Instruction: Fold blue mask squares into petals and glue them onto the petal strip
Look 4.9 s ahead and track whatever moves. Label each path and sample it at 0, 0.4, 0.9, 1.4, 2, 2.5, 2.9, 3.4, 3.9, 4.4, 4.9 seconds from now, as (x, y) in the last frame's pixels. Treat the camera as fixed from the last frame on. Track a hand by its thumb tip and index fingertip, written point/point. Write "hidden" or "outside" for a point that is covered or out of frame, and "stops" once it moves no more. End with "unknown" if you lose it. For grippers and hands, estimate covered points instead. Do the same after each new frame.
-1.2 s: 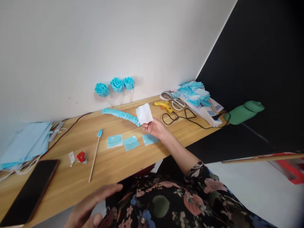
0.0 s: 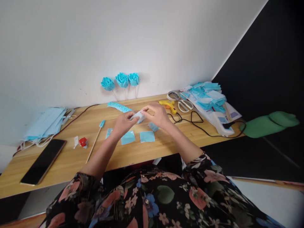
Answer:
blue mask square with white back: (138, 117) (141, 110) (141, 115) (139, 115) (139, 115) (139, 114) (139, 114) (141, 109) (138, 114) (135, 116) (134, 117)
left hand: (140, 118)/(137, 120) (138, 111)/(135, 114) (138, 115)/(136, 117) (135, 114)/(134, 112) (139, 117)/(136, 116) (135, 115)/(132, 118) (133, 114)/(130, 117) (127, 113)/(126, 110) (135, 113)/(132, 107) (133, 113)/(134, 113) (133, 115)/(133, 116)
right hand: (142, 111)/(142, 113) (147, 107)/(144, 99) (140, 109)/(135, 101) (142, 110)/(141, 99) (142, 109)/(141, 100) (143, 108)/(143, 98) (143, 108)/(144, 98) (145, 105)/(147, 97) (142, 109)/(142, 100) (143, 109)/(140, 99) (142, 113)/(141, 114)

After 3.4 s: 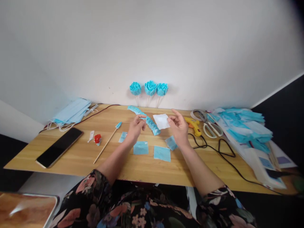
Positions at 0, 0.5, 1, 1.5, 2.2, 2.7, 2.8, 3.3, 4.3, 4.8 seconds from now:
blue mask square with white back: (161, 121) (158, 126) (154, 127) (153, 128) (161, 130) (156, 127) (156, 127) (157, 128) (167, 129) hidden
left hand: (147, 122)/(146, 119) (156, 125)/(153, 117) (153, 125)/(154, 124) (153, 126)/(152, 127) (152, 125)/(155, 126) (156, 125)/(156, 127) (155, 125)/(155, 127) (154, 125)/(154, 128) (130, 102)/(132, 102) unknown
right hand: (168, 119)/(171, 110) (165, 122)/(166, 112) (165, 123)/(165, 112) (164, 127)/(163, 128) (166, 129)/(165, 130) (162, 126)/(160, 116) (163, 125)/(160, 116) (164, 124)/(163, 112) (169, 123)/(164, 117) (158, 129)/(155, 130)

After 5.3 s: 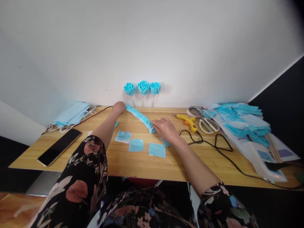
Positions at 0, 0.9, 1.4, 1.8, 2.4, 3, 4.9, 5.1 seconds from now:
long blue petal strip: (141, 117) (144, 116) (150, 123) (151, 123) (150, 121) (133, 114) (131, 111) (131, 111)
left hand: (127, 108)/(126, 108) (137, 102)/(141, 97) (151, 115)/(156, 111) (153, 116)/(150, 117) (155, 116)/(150, 117) (124, 101)/(122, 102) outside (159, 198)/(172, 195)
right hand: (153, 125)/(150, 126) (154, 121)/(150, 114) (158, 115)/(156, 116) (160, 114)/(158, 114) (159, 116)/(158, 118) (160, 116)/(157, 109) (160, 114)/(161, 119) (168, 112)/(165, 113)

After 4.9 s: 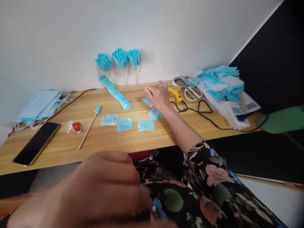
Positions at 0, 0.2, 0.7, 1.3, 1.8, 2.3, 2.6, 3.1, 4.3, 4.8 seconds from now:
blue mask square with white back: (148, 101) (148, 101) (148, 101) (148, 101) (134, 92) (132, 98) (132, 98) (131, 99) (132, 101) (137, 100)
left hand: outside (148, 162)/(160, 157) (136, 103)/(132, 111) (127, 97)/(127, 106) (123, 89)/(125, 86) (129, 97)/(127, 89) (128, 97)/(126, 89) (127, 95)/(124, 86) (131, 101)/(130, 90) (136, 102)/(135, 94)
right hand: (145, 88)/(147, 95) (152, 86)/(149, 88) (151, 80)/(153, 87) (154, 96)/(157, 98) (138, 89)/(141, 92) (139, 88)/(136, 97) (136, 96)/(138, 98) (136, 97)/(138, 100) (140, 90)/(138, 87) (138, 95)/(140, 95)

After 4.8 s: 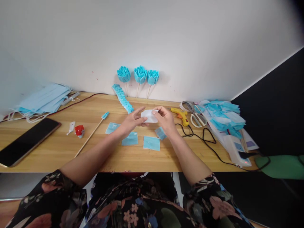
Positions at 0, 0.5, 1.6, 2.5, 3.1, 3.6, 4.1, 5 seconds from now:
blue mask square with white back: (149, 116) (142, 109) (141, 111) (143, 112) (143, 112) (148, 111) (148, 117) (150, 126)
left hand: (149, 118)/(147, 109) (142, 110)/(143, 113) (140, 110)/(141, 110) (144, 112)/(143, 112) (143, 116)/(143, 106) (143, 111)/(142, 102) (147, 116)/(142, 122) (150, 124)/(145, 128)
right hand: (152, 112)/(153, 112) (155, 109)/(156, 98) (151, 117)/(147, 112) (149, 115)/(150, 115) (148, 116)/(148, 105) (147, 117)/(147, 104) (148, 114)/(149, 102) (147, 117)/(145, 106)

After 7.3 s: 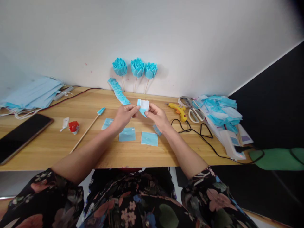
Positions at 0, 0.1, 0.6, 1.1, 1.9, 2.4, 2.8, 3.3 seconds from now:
blue mask square with white back: (143, 107) (143, 107) (143, 108) (145, 110) (145, 113) (145, 114) (144, 114) (143, 115)
left hand: (141, 106)/(137, 115) (141, 105)/(138, 115) (143, 110)/(138, 116) (140, 105)/(138, 113) (144, 111)/(142, 116) (146, 113)/(143, 118) (142, 110)/(141, 115) (141, 110)/(140, 114)
right hand: (144, 112)/(141, 104) (144, 112)/(141, 104) (145, 110)/(143, 109) (144, 113)/(143, 109) (148, 107)/(145, 105) (144, 111)/(147, 114) (147, 108)/(146, 106) (147, 110)/(146, 111)

